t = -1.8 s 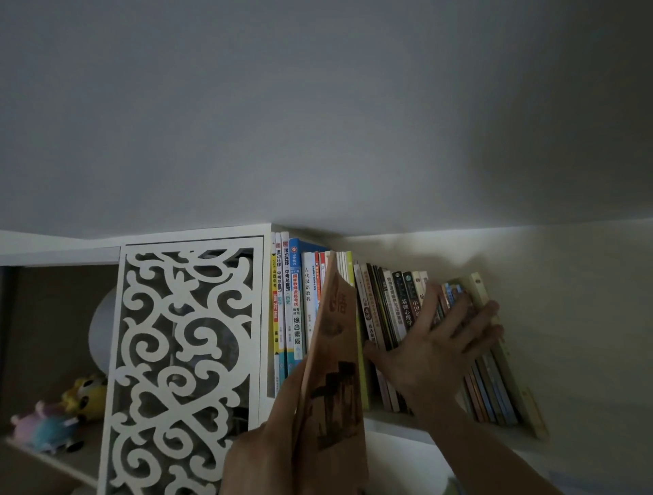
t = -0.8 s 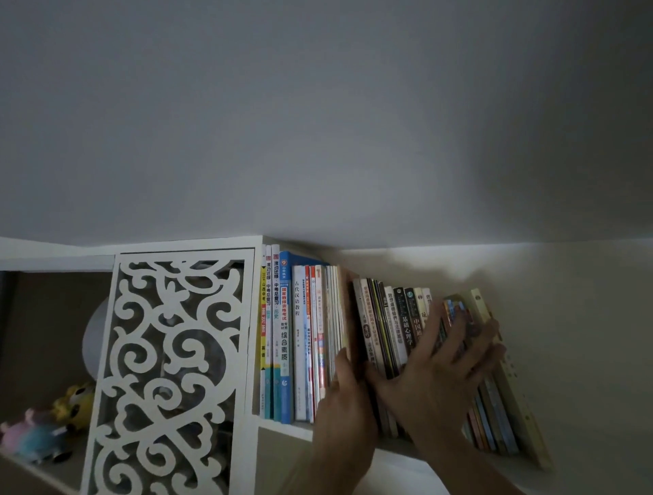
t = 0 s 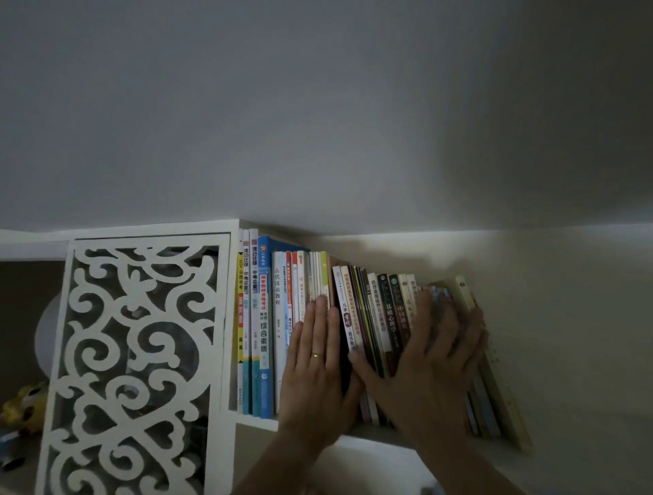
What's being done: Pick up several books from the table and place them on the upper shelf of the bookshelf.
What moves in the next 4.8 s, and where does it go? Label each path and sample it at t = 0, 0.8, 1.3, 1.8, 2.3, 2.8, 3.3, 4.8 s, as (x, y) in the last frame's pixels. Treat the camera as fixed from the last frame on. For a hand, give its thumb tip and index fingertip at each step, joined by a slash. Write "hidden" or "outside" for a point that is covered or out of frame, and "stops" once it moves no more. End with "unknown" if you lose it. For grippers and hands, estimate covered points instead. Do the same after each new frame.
cream textbook with gold lettering: (493, 362) (475, 338) (483, 342) (479, 334) (476, 333) (391, 376) (421, 374) (455, 379)
bunch of slim books with colorful spines: (474, 398) (474, 398) (474, 398) (474, 398) (474, 398) (454, 350) (482, 339) (472, 382)
thin white book with red spine marks: hidden (481, 335) (481, 335) (481, 335) (478, 337) (475, 338) (512, 313) (474, 357)
thin yellow-orange book: hidden hidden hidden hidden (491, 327) (483, 328) (522, 309) (492, 351)
left hand: (358, 357)/(329, 311) (455, 383)/(429, 322) (452, 386)/(448, 338) (508, 368)/(474, 356) (507, 367)/(464, 329) (401, 421)/(364, 370) (430, 413)/(391, 355) (460, 385)/(463, 339)
right hand: (358, 349)/(432, 300) (475, 379)/(476, 355) (486, 383)/(493, 368) (496, 377)/(489, 362) (499, 375)/(501, 364) (428, 377)/(466, 325) (448, 371)/(517, 323) (481, 370)/(475, 338)

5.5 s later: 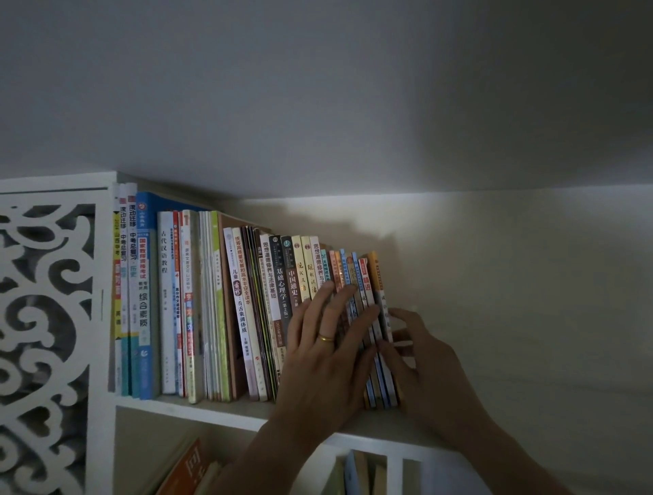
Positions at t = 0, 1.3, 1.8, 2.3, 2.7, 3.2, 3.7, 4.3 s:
thin white book with red spine marks: (377, 327) (405, 344) (476, 347) (453, 384) (557, 364) (517, 351) (494, 307) (380, 327)
thin yellow-orange book: (385, 311) hidden hidden (425, 347) (413, 322) (406, 313) (385, 352) (378, 342)
left hand: (373, 345)/(367, 307) (395, 237)/(376, 270) (380, 306)/(421, 286) (377, 320)/(387, 312) (368, 286)/(395, 271) (371, 268)/(379, 263) (370, 279)/(375, 273) (369, 368)/(359, 306)
right hand: (376, 340)/(382, 305) (417, 369)/(404, 329) (538, 395)/(537, 394) (523, 403)/(491, 369) (633, 377)/(623, 361) (592, 380)/(578, 353) (522, 360)/(523, 346) (379, 394)/(380, 331)

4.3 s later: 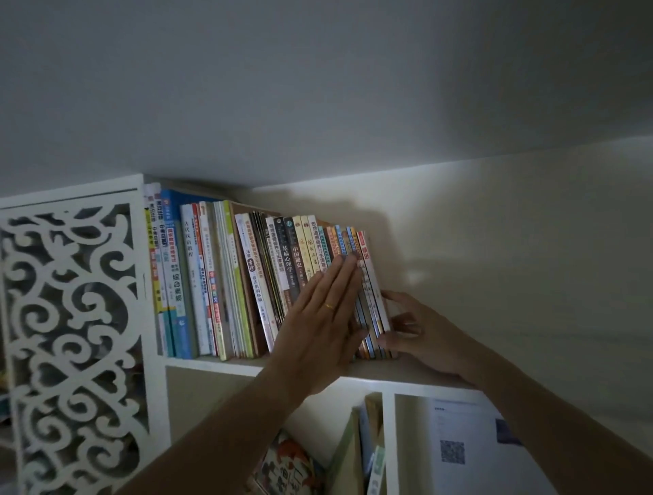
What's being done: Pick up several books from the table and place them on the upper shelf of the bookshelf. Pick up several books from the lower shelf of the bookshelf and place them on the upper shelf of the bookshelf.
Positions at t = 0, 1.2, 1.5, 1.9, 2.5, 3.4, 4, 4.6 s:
thin white book with red spine marks: (377, 291) hidden hidden (380, 318) stops
stack of white, purple and orange books: (228, 452) (228, 452) (228, 452) (228, 452) (227, 449) (196, 475) (206, 478) (491, 233)
stack of illustrated picture booklets: (286, 470) (286, 470) (286, 470) (286, 470) (283, 453) outside outside hidden
left hand: (365, 324)/(355, 272) outside outside outside (245, 489)/(223, 462) outside outside/(187, 434) (438, 253)/(408, 187)
right hand: (376, 346)/(378, 294) outside outside outside (246, 481)/(271, 451) outside outside/(280, 484) (451, 295)/(523, 259)

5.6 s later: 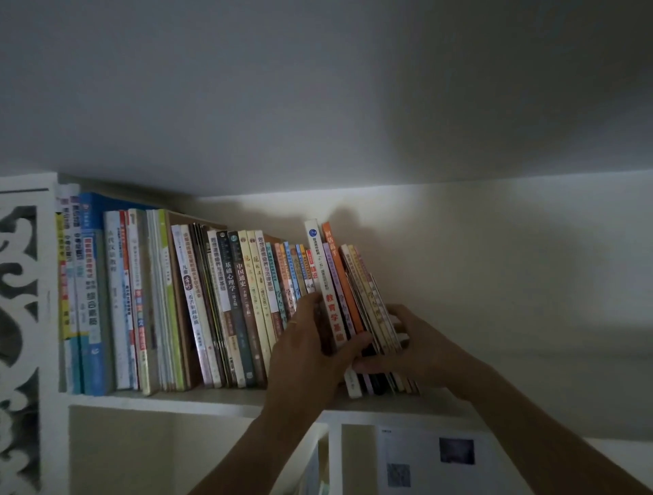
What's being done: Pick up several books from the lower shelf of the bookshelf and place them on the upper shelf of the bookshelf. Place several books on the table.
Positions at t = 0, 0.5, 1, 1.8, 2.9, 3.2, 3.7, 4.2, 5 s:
stack of white, purple and orange books: (347, 311) (354, 310) (358, 306) (364, 302) stops
stack of illustrated picture booklets: (388, 332) (387, 324) (386, 322) (416, 302) (370, 361) (446, 328) (495, 323) (503, 324) (497, 319)
left hand: (366, 333)/(330, 290) (373, 313)/(339, 261) (381, 318)/(350, 251) (424, 299)/(406, 263) (360, 389)/(325, 326) (432, 325)/(413, 300) (487, 319)/(478, 303) (492, 322)/(467, 299) (498, 345)/(459, 316)
right hand: (355, 364)/(368, 303) (383, 321)/(376, 313) (385, 324)/(398, 309) (406, 327)/(429, 324) (426, 325)/(425, 330) (546, 300)/(544, 300) (522, 349)/(525, 296) (535, 331)/(551, 310) (521, 338)/(541, 327)

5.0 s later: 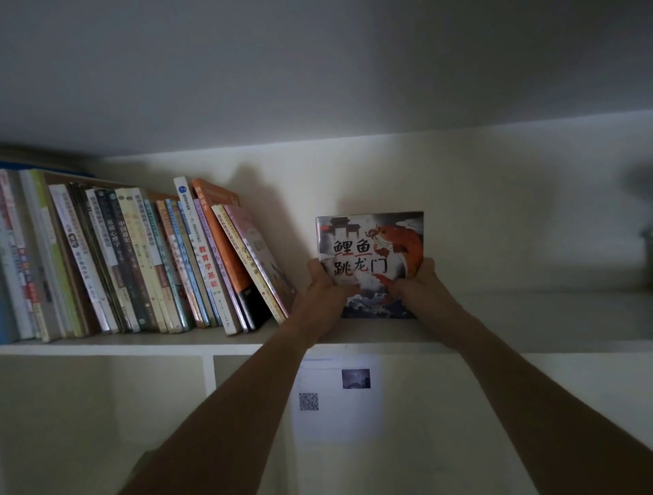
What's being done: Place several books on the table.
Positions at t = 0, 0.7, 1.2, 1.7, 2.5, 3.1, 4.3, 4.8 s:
stack of illustrated picture booklets: (370, 265) outside outside outside outside outside outside outside
left hand: (360, 286)/(339, 264) outside outside outside outside outside outside outside
right hand: (381, 279)/(404, 270) outside outside outside outside outside outside outside

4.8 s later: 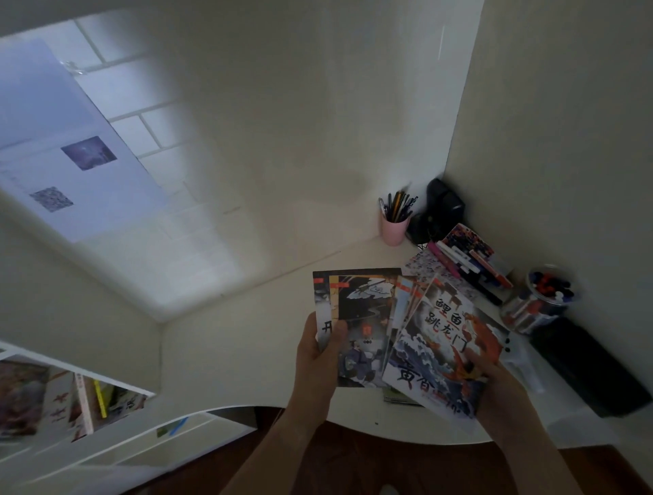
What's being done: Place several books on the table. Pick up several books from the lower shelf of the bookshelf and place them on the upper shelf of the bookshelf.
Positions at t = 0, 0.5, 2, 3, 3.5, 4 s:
stack of illustrated picture booklets: (408, 342) (436, 341) (419, 361) hidden hidden hidden
left hand: (342, 322)/(335, 307) (399, 332)/(390, 311) (317, 292)/(306, 272) outside outside outside
right hand: (465, 352)/(456, 347) (460, 348)/(454, 341) (336, 291)/(335, 280) outside outside outside

